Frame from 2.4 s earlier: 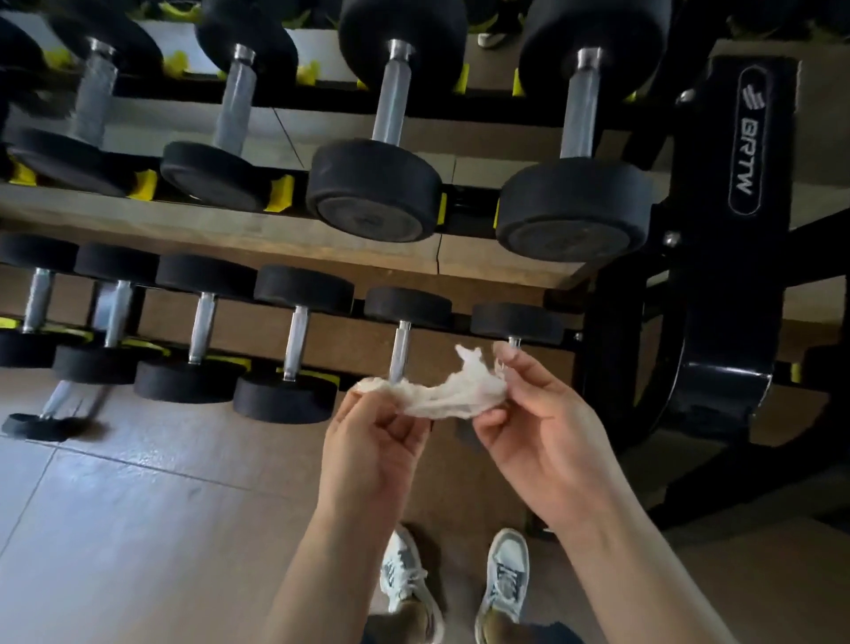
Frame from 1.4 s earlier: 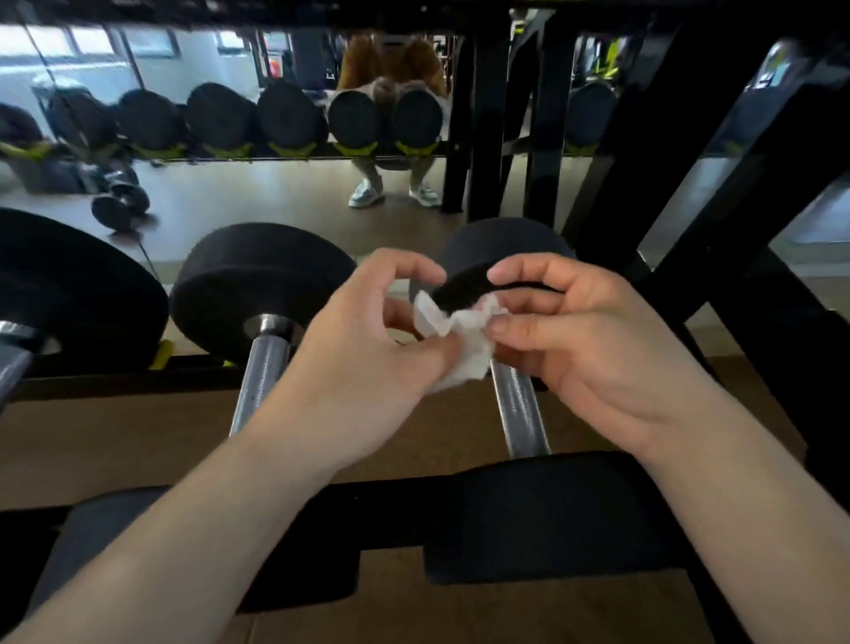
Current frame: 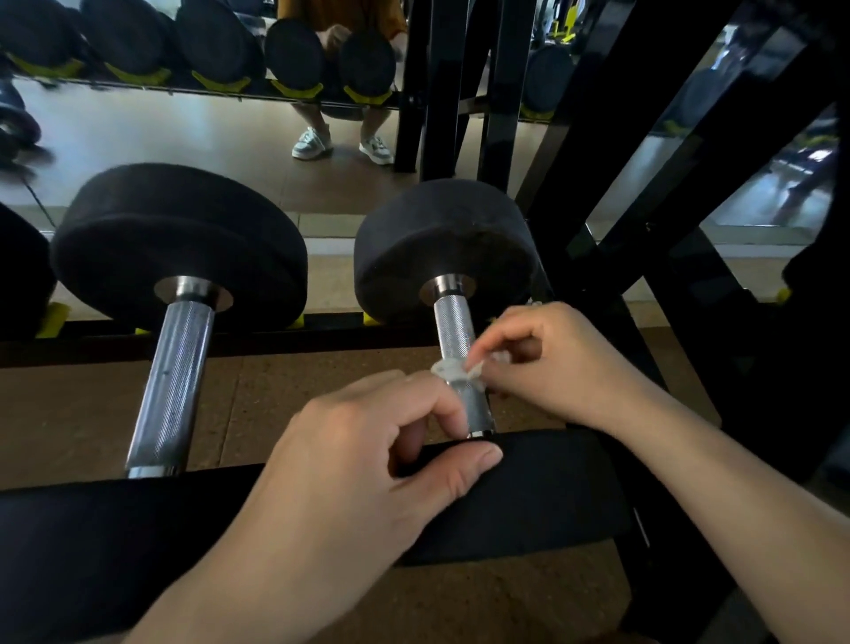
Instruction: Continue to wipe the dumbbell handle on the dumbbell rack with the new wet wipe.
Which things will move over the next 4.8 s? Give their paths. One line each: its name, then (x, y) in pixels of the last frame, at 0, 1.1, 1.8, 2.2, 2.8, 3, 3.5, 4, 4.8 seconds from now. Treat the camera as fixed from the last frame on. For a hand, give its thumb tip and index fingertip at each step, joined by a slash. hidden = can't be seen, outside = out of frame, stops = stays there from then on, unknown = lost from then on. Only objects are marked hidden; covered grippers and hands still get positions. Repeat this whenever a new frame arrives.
white wet wipe: (460, 372) (475, 377) (466, 317) (473, 351) (482, 367) (476, 346) (459, 306) (462, 310) (485, 308)
left hand: (514, 459)/(469, 447) (513, 474)/(469, 458) (457, 326)/(459, 298) (487, 348)/(489, 292) (420, 241)/(447, 188) (425, 258)/(446, 190) (439, 275)/(465, 214) (471, 306)/(482, 293) (508, 383)/(490, 386)
right hand: (459, 368)/(459, 366) (454, 385)/(453, 381) (450, 329)/(453, 316) (456, 322)/(477, 308) (465, 354)/(456, 350) (463, 336)/(459, 336) (452, 307)/(450, 302) (466, 299)/(457, 297) (557, 378)/(540, 418)

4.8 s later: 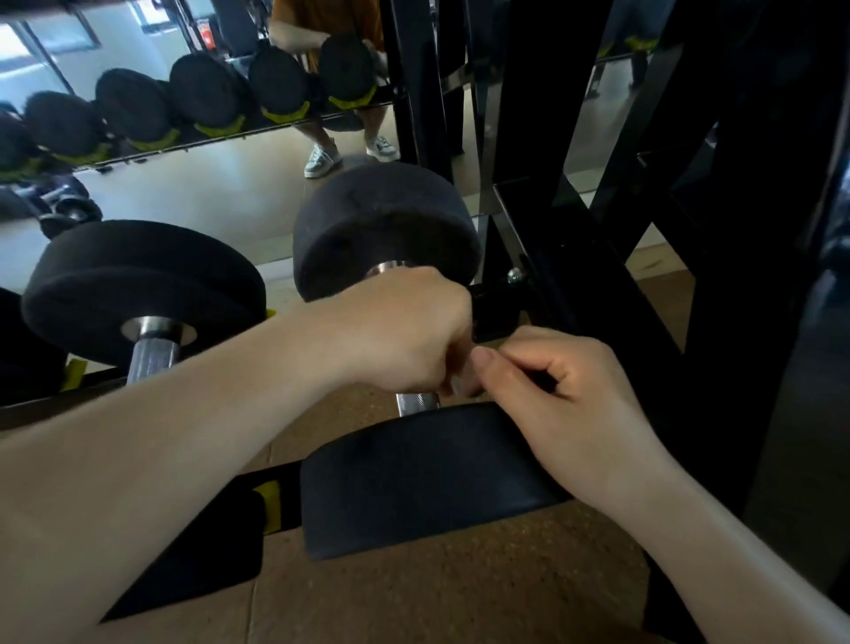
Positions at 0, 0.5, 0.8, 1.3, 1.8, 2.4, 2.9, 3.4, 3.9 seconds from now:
white wet wipe: (426, 289) (442, 285) (401, 273) (386, 315) (404, 403) (337, 376) (262, 346) (272, 323) (160, 322)
left hand: (453, 363)/(432, 369) (421, 280)/(414, 292) (389, 265)/(387, 278) (400, 316)/(398, 323) (343, 390)/(413, 389) (308, 454)/(303, 468) (255, 351)/(245, 312) (241, 309)/(281, 299) (153, 384)/(167, 358)
right hand: (471, 351)/(461, 395) (461, 328)/(438, 292) (440, 307)/(411, 272) (403, 291)/(362, 272) (389, 382)/(366, 387) (391, 408)/(391, 407) (257, 319)/(252, 331) (261, 337)/(224, 315) (114, 280)/(133, 255)

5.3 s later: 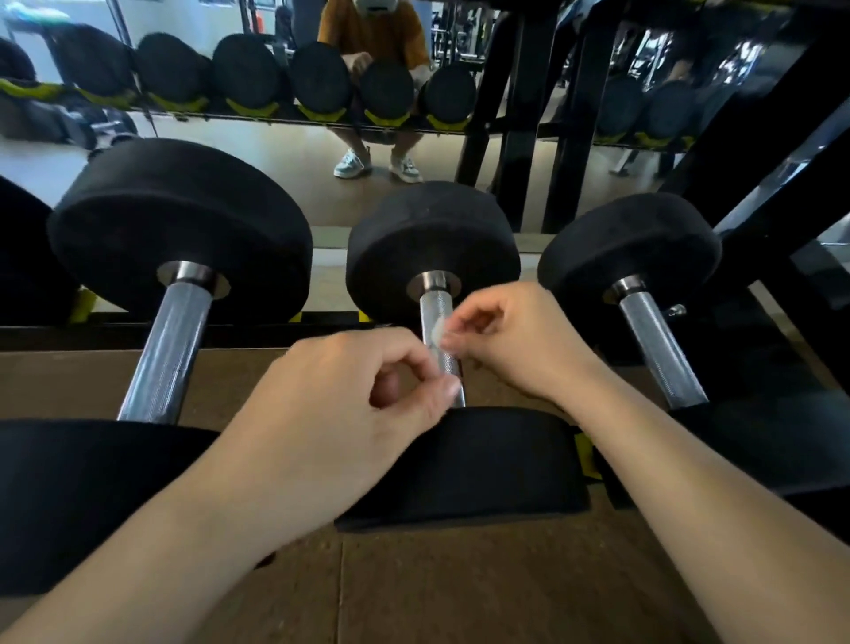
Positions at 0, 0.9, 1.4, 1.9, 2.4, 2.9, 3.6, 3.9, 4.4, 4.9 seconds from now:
white wet wipe: (442, 333) (427, 310) (432, 301) (442, 347) (462, 321) (457, 293) (441, 304) (433, 317) (434, 310) (446, 288)
left hand: (464, 384)/(451, 392) (510, 481)/(445, 420) (507, 465)/(446, 435) (444, 354)/(458, 340) (472, 299)/(466, 300) (462, 282)/(455, 289) (438, 303)/(434, 306) (430, 322)/(423, 323) (427, 308)/(434, 304) (438, 270)/(449, 270)
right hand: (434, 346)/(438, 341) (426, 311)/(424, 310) (429, 302)/(428, 305) (440, 335)/(432, 323) (457, 327)/(455, 296) (493, 315)/(486, 289) (476, 310)/(455, 275) (469, 316)/(447, 288) (461, 314)/(441, 294) (479, 305)/(457, 283)

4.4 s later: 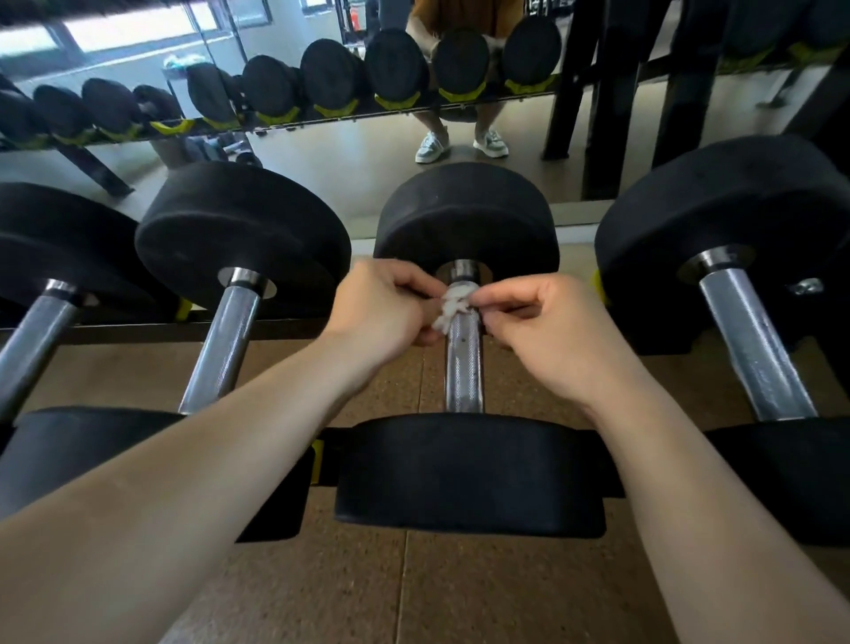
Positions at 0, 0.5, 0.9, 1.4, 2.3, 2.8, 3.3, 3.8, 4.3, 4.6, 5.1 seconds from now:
white wet wipe: (454, 304) (466, 280) (469, 282) (473, 285) (459, 308) (450, 324) (459, 303) (466, 285) (508, 317) (493, 332) (466, 358)
left hand: (448, 302)/(454, 297) (456, 262)/(471, 260) (493, 297)/(495, 294) (490, 339)/(497, 343) (422, 457)/(440, 420) (385, 420)/(400, 427) (487, 327)/(473, 309) (474, 278)/(491, 263) (524, 303)/(513, 294) (490, 391)/(499, 405) (477, 348)/(485, 344)
right hand: (483, 308)/(460, 286) (504, 296)/(481, 274) (496, 311)/(493, 303) (468, 291)/(473, 287) (480, 400)/(472, 402) (452, 321)/(436, 307) (460, 337)/(438, 331) (439, 471)/(425, 385) (506, 540)/(489, 428) (584, 421)/(557, 390) (553, 323)/(541, 281)

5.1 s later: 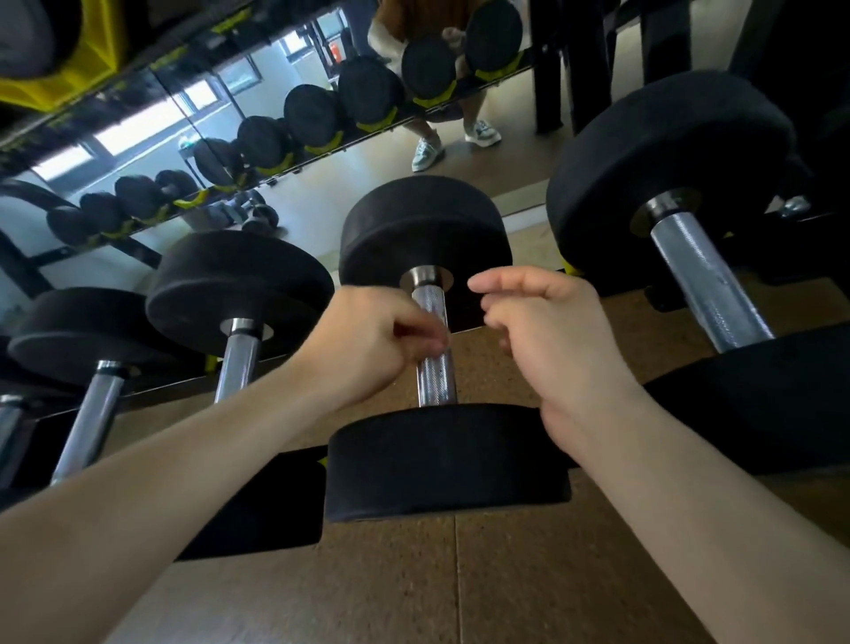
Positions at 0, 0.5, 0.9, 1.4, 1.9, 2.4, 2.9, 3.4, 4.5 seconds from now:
white wet wipe: (435, 357) (411, 388) (424, 279) (433, 284) (389, 290) (356, 271) (160, 332) (108, 341) (203, 357)
left hand: (441, 346)/(447, 341) (413, 369)/(418, 371) (416, 280)/(427, 281) (420, 286)/(442, 278) (399, 311)/(386, 263) (354, 287)/(363, 265) (137, 343)/(97, 361) (120, 335)/(95, 328) (184, 374)/(220, 355)
right hand: (493, 310)/(468, 275) (459, 313)/(429, 286) (465, 322)/(435, 291) (436, 301)/(412, 281) (406, 283)/(392, 270) (350, 276)/(346, 272) (202, 319)/(183, 312) (101, 335)/(96, 333) (202, 346)/(205, 352)

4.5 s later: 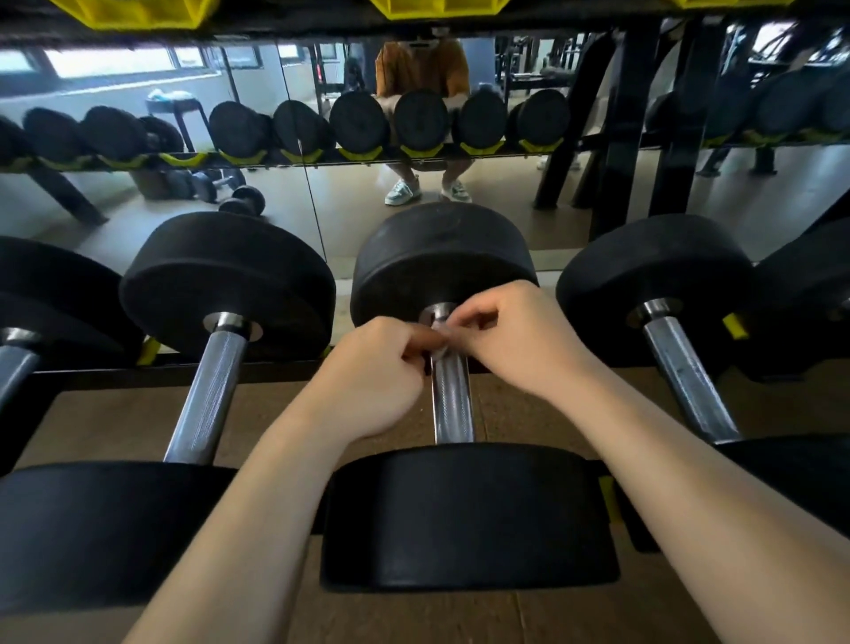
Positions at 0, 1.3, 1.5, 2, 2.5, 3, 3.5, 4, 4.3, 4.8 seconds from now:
white wet wipe: (440, 337) (451, 386) (459, 414) (462, 372) (464, 335) (471, 370) (459, 358) (463, 350) (469, 429) (435, 401)
left hand: (416, 353)/(469, 340) (480, 488)/(435, 443) (472, 447)/(444, 449) (485, 367)/(484, 342) (476, 311)/(476, 318) (474, 351)/(464, 361) (457, 344)/(463, 341) (462, 347)/(471, 340) (466, 436)/(470, 420) (430, 393)/(443, 382)
right hand: (439, 324)/(436, 332) (438, 373)/(439, 376) (456, 421)/(454, 416) (454, 361)/(436, 350) (494, 438)/(454, 435) (524, 429)/(491, 385) (465, 376)/(463, 350) (455, 355)/(468, 342) (471, 436)/(476, 419) (426, 354)/(430, 360)

